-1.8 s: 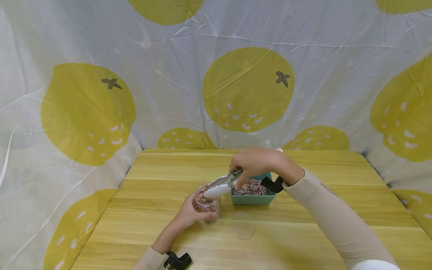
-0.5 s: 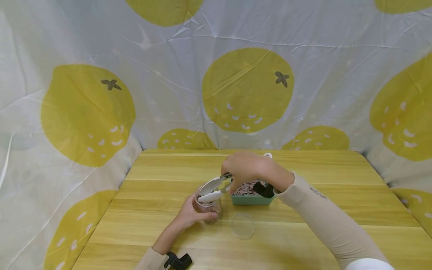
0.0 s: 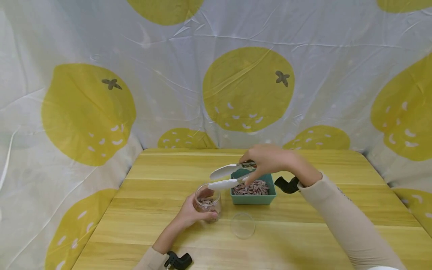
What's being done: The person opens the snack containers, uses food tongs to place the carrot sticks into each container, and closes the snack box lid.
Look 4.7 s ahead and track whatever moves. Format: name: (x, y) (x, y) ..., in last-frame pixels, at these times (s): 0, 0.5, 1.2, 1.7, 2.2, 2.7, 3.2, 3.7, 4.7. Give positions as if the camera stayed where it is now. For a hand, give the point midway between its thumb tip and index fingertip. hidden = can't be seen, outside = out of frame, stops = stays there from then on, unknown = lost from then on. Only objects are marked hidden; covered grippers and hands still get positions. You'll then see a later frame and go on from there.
metal food tongs with white tips: (238, 173) (267, 172) (274, 180) (270, 182) (269, 185) (268, 186) (268, 181) (269, 175) (249, 176)
bunch of purple carrot sticks: hidden hidden hidden hidden hidden (249, 186) (246, 183) (245, 176) (218, 178)
right hand: (237, 176) (267, 174) (273, 182) (275, 185) (270, 190) (266, 188) (267, 186) (269, 181) (248, 177)

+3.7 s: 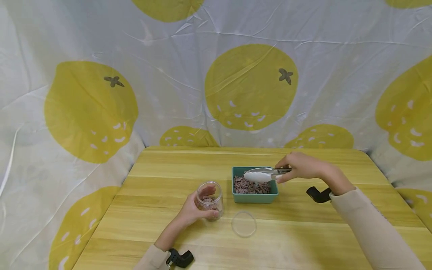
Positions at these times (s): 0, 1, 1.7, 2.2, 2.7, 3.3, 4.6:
metal food tongs with white tips: (271, 174) (251, 174) (234, 182) (233, 181) (248, 172) (266, 177) (260, 181)
bunch of purple carrot sticks: (246, 175) (220, 177) (206, 190) (209, 198) hidden hidden hidden
right hand: (271, 179) (250, 176) (235, 188) (233, 184) (247, 173) (265, 179) (260, 184)

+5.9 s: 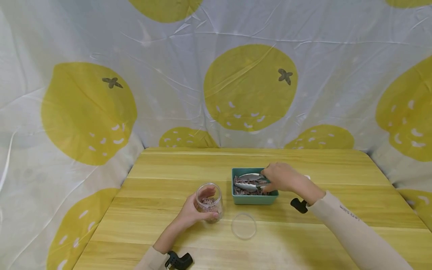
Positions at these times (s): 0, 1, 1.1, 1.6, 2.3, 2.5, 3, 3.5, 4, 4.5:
metal food tongs with white tips: (259, 181) (262, 177) (264, 176) (271, 173) (269, 172) (263, 172) (246, 179) (236, 184) (232, 187) (232, 187)
bunch of purple carrot sticks: (243, 181) (241, 176) (243, 175) (247, 172) (240, 168) (233, 170) (214, 180) (205, 190) (204, 193) (207, 199)
right hand: (259, 185) (262, 180) (264, 179) (272, 176) (269, 174) (263, 174) (246, 181) (235, 188) (231, 189) (231, 189)

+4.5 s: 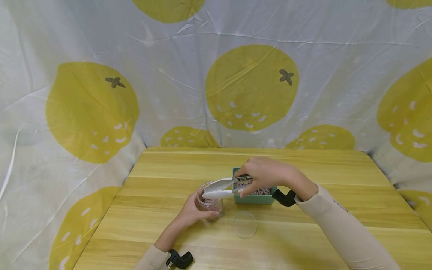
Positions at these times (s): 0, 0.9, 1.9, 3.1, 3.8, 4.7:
metal food tongs with white tips: (233, 186) (260, 170) (272, 180) (265, 183) (266, 182) (270, 180)
right hand: (233, 188) (259, 172) (271, 181) (269, 190) (266, 184) (270, 183)

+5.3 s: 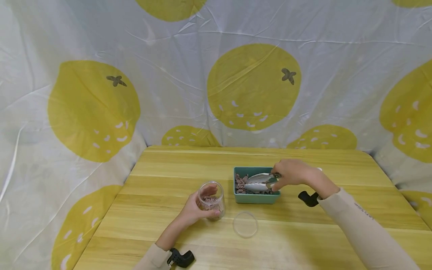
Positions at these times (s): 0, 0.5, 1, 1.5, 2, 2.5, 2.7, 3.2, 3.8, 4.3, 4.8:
metal food tongs with white tips: (267, 181) (268, 181) (269, 180) (267, 184) (267, 182) (269, 177) (270, 176) (271, 172) (273, 168) (271, 163) (255, 165)
bunch of purple carrot sticks: hidden hidden hidden hidden (248, 184) (248, 183) (248, 181) (248, 179) (248, 175) (242, 171) (225, 175)
right hand: (268, 185) (267, 183) (269, 182) (269, 190) (268, 184) (270, 182) (270, 180) (272, 177) (273, 172) (271, 166) (255, 167)

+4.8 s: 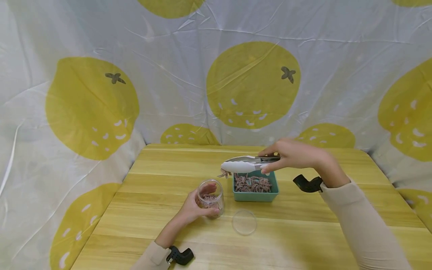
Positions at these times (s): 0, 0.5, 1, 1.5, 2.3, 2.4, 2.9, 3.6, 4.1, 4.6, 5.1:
metal food tongs with white tips: (255, 163) (241, 171) (235, 179) (233, 182) (255, 168) (261, 168) (269, 175) (263, 179) stops
bunch of purple carrot sticks: (225, 173) (212, 183) (208, 192) (208, 195) hidden hidden hidden hidden hidden hidden hidden
right hand: (255, 165) (240, 173) (234, 183) (233, 184) (254, 170) (260, 170) (269, 176) (263, 181) stops

